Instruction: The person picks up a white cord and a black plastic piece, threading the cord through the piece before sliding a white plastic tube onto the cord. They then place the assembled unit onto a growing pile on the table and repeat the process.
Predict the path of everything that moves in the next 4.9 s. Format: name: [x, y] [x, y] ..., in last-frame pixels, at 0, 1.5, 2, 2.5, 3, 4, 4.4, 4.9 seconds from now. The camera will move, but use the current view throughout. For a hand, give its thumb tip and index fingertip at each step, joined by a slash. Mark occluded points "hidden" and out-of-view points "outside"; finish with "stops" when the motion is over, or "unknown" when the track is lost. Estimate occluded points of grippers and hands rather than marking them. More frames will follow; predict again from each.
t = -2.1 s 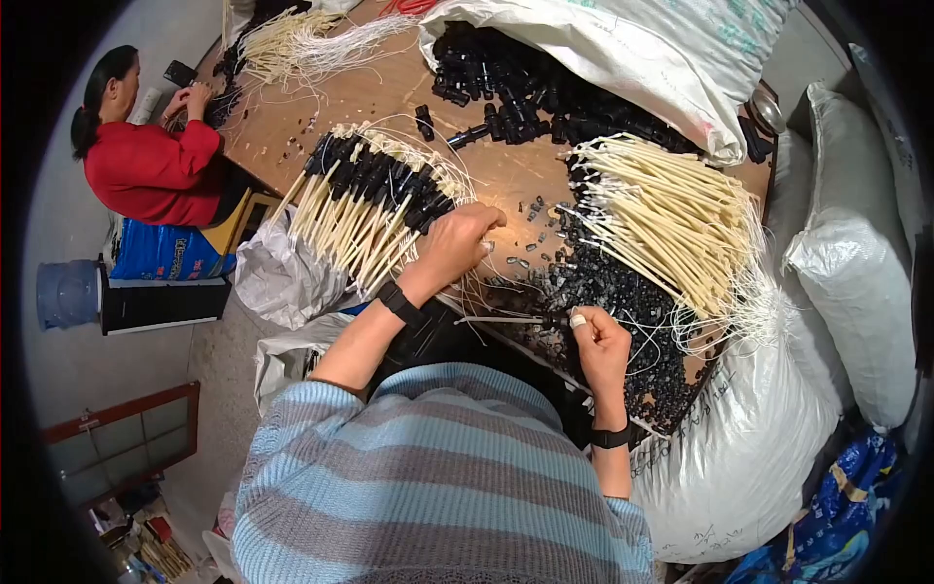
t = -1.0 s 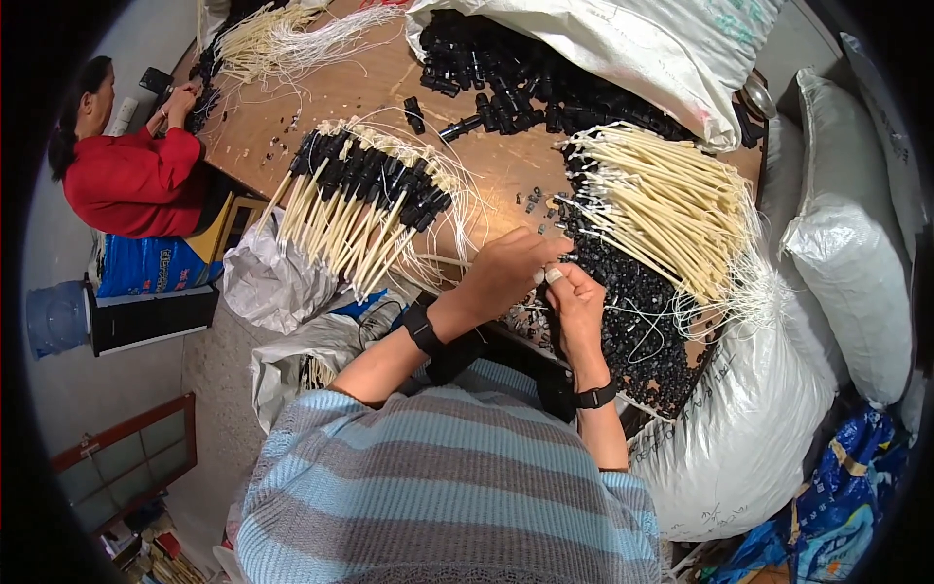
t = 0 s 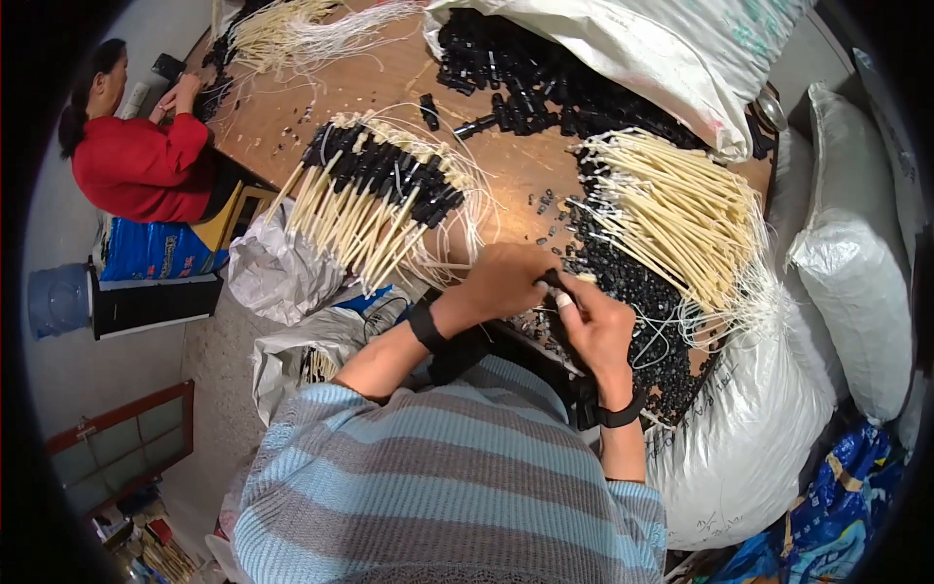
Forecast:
cream plastic tube with white cord: hidden [618, 242] [579, 272] [534, 258] [530, 255] [513, 266] [543, 284] [541, 279]
black plastic sleeve: hidden [539, 208] [539, 243] [541, 260] [540, 253] [544, 272] [569, 289] [570, 287]
left hand: [536, 284]/[555, 265] [530, 208]/[542, 190] [536, 246]/[556, 243] [544, 266]/[561, 258] [533, 271]/[548, 253] [537, 276]/[556, 268] [538, 222]/[553, 207] [529, 215]/[548, 197]
right hand: [565, 295]/[567, 275] [648, 271]/[651, 264] [604, 297]/[602, 283] [612, 288]/[616, 303] [566, 287]/[567, 278] [563, 283]/[565, 274] [582, 287]/[578, 284] [588, 284]/[583, 286]

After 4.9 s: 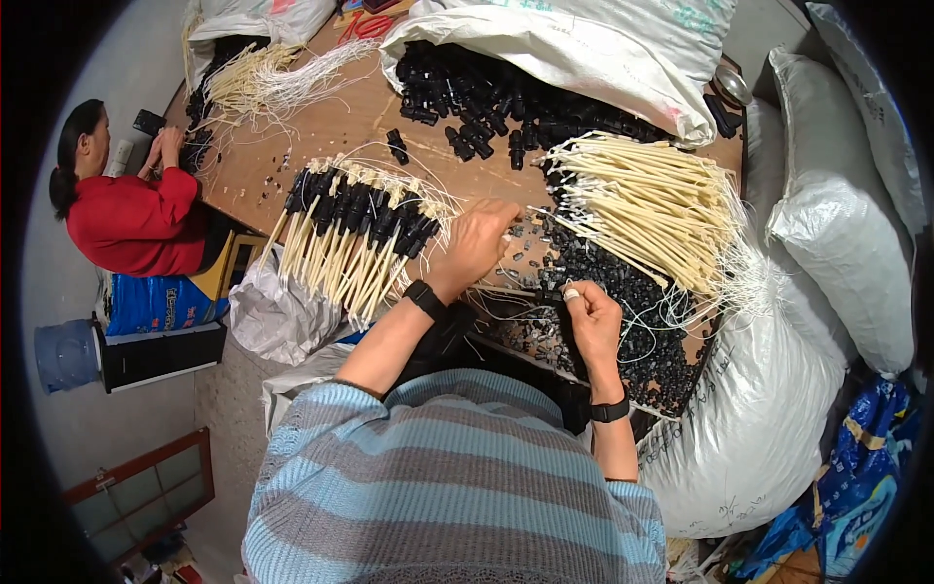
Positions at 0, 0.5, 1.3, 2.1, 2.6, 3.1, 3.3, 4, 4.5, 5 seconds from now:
cream plastic tube with white cord: [522, 293] [525, 295] [496, 282] [509, 271] [502, 262] [503, 290] [485, 300] hidden hidden hidden
black plastic sleeve: [552, 296] [555, 299] [547, 289] [547, 275] [525, 263] [533, 286] [536, 298] hidden hidden hidden
cream plastic tube with white cord: hidden hidden hidden hidden hidden hidden hidden hidden [600, 241] [573, 234]
black plastic sleeve: hidden hidden hidden hidden hidden hidden hidden hidden [514, 205] [498, 217]
left hand: [502, 233]/[518, 213] [503, 234]/[514, 226] [536, 274]/[555, 257] [535, 275]/[549, 261] [527, 265]/[535, 261] [527, 298]/[548, 281] [530, 301]/[535, 286] [478, 184]/[481, 147] [500, 211]/[516, 201] [506, 221]/[516, 206]
right hand: [568, 291]/[565, 293] [571, 289]/[567, 290] [556, 273]/[547, 277] [553, 278]/[552, 275] [550, 290]/[552, 282] [570, 314]/[553, 287] [542, 292]/[553, 288] [580, 267]/[588, 251] [645, 276]/[647, 268] [607, 284]/[610, 276]

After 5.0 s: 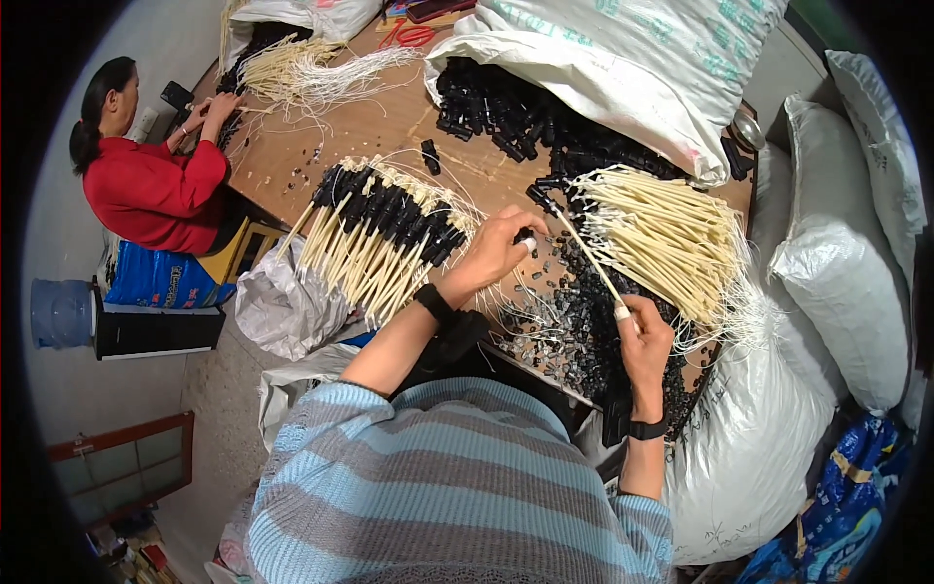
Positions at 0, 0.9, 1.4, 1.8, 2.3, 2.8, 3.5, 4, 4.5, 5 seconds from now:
cream plastic tube with white cord: [591, 258] [470, 271] [495, 283] [496, 292] [501, 301] [533, 310] [527, 301] [520, 284] [498, 288] [316, 217]
black plastic sleeve: [522, 235] [500, 252] [534, 285] [541, 298] [539, 313] [558, 315] [560, 308] [566, 311] [553, 307] [341, 187]
left hand: [529, 240]/[541, 227] [503, 263]/[508, 249] [518, 289]/[542, 272] [524, 303]/[552, 290] [531, 311]/[541, 310] [531, 252]/[546, 246] [552, 305]/[567, 292] [549, 316]/[582, 294] [540, 307]/[558, 300] [378, 201]/[372, 179]
right hand: [619, 308]/[622, 302] [644, 328]/[644, 333] [572, 308]/[570, 295] [564, 309]/[566, 298] [551, 320]/[546, 310] [571, 313]/[567, 310] [576, 299]/[577, 293] [592, 314]/[589, 300] [559, 313]/[573, 311] [541, 280]/[543, 265]

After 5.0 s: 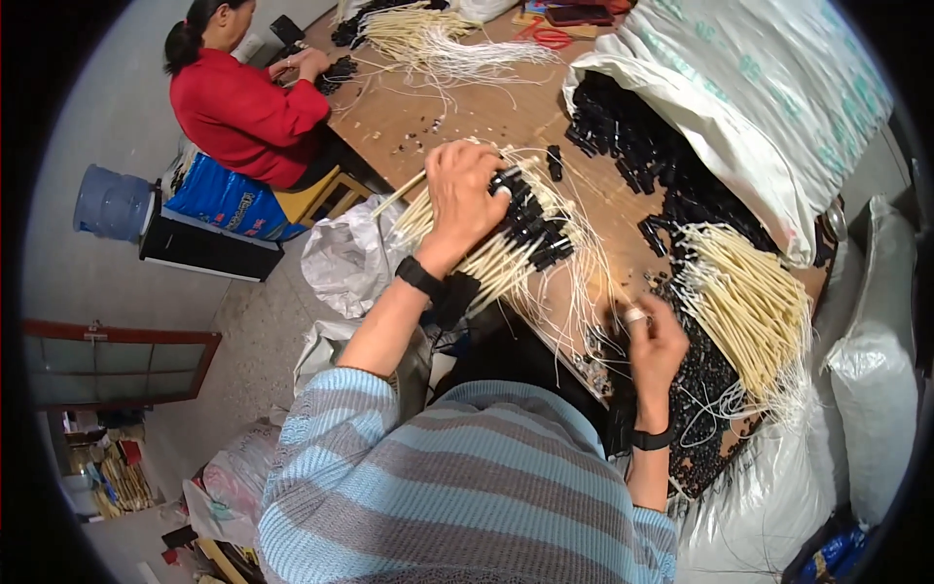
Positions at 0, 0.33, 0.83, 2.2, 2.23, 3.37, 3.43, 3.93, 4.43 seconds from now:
cream plastic tube with white cord: hidden hidden hidden hidden hidden [657, 323] [652, 330] [605, 328] [598, 307]
black plastic sleeve: hidden hidden hidden hidden hidden [621, 286] [621, 293] [635, 340] [624, 307]
left hand: [498, 190]/[498, 167] [496, 190]/[496, 155] [492, 242]/[507, 209] [510, 219]/[509, 185] [520, 222]/[523, 189] [606, 288]/[642, 285] [604, 291]/[642, 290] [635, 348]/[654, 351] [619, 319]/[635, 306]
right hand: [632, 312]/[638, 297] [586, 309]/[590, 294] [568, 211]/[568, 199] [562, 278]/[574, 247] [569, 282]/[580, 254] [671, 357]/[674, 341] [664, 358]/[665, 342] [659, 350]/[667, 336] [634, 345]/[639, 337]

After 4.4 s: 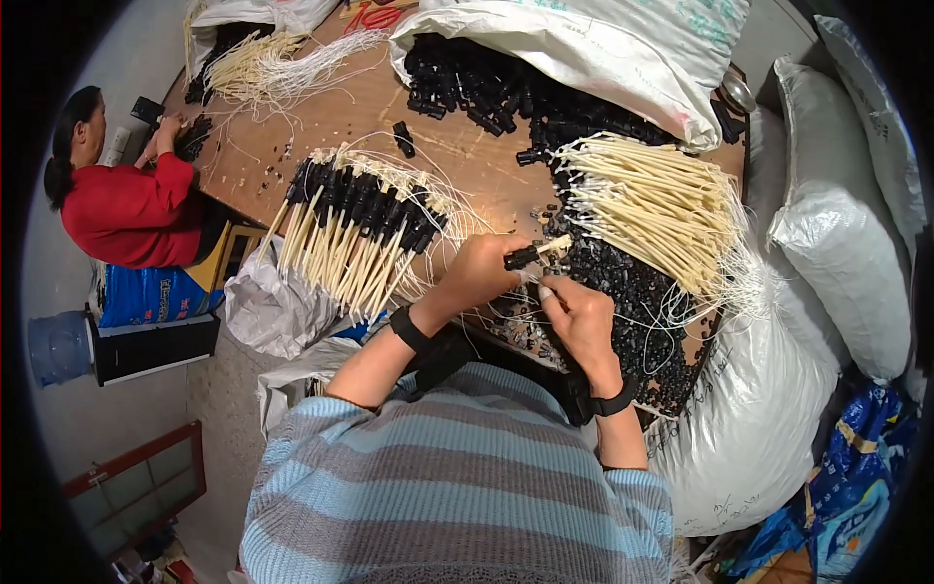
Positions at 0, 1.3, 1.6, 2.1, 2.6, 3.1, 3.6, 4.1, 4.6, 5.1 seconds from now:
cream plastic tube with white cord: [493, 267] [523, 278] [530, 270] [507, 261] [505, 268] [495, 277] [485, 270] [456, 265] [317, 217] hidden
black plastic sleeve: [521, 257] [555, 286] [558, 276] [547, 272] [559, 278] [544, 273] [531, 267] [513, 266] [336, 187] hidden
left hand: [520, 271]/[532, 252] [521, 212]/[544, 196] [534, 251]/[545, 248] [542, 259]/[560, 235] [541, 288]/[564, 272] [531, 280]/[537, 257] [514, 272]/[532, 249] [499, 268]/[518, 246] [372, 197]/[361, 176] [519, 175]/[538, 171]
right hand: [544, 292]/[546, 282] [572, 283]/[567, 283] [574, 272]/[569, 282] [559, 269]/[557, 268] [591, 279]/[584, 260] [572, 291]/[563, 260] [559, 282]/[550, 261] [536, 279]/[528, 263] [529, 256]/[538, 222] [653, 270]/[658, 268]

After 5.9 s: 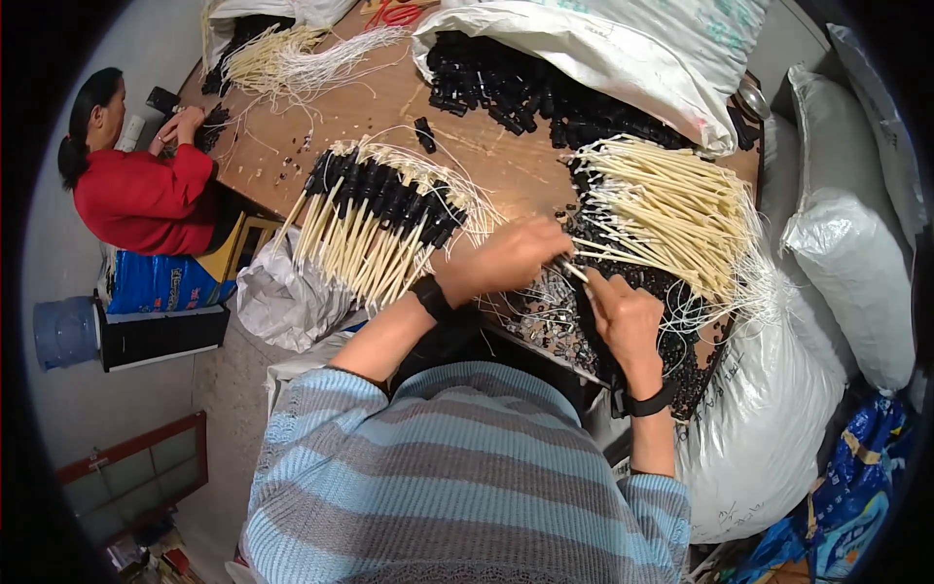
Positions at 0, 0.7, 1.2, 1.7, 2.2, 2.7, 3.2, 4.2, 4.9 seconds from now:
cream plastic tube with white cord: [575, 270] [489, 238] [517, 251] [513, 250] [532, 261] [515, 255] [511, 268] [547, 265] [527, 257]
black plastic sleeve: [555, 254] [513, 226] [546, 238] [546, 250] [556, 252] [550, 258] [553, 275] [583, 275] [556, 255]
left hand: [538, 253]/[564, 252] [514, 240]/[518, 226] [554, 261]/[557, 250] [523, 255]/[549, 242] [544, 266]/[561, 246] [528, 260]/[551, 245] [534, 290]/[564, 265] [572, 269]/[586, 262] [559, 260]/[566, 256]
right hand: [595, 292]/[592, 271] [660, 286]/[661, 295] [564, 286]/[570, 277] [587, 274]/[585, 262] [573, 281]/[570, 271] [588, 278]/[586, 262] [565, 286]/[565, 271] [588, 271]/[583, 270] [575, 280]/[578, 273]

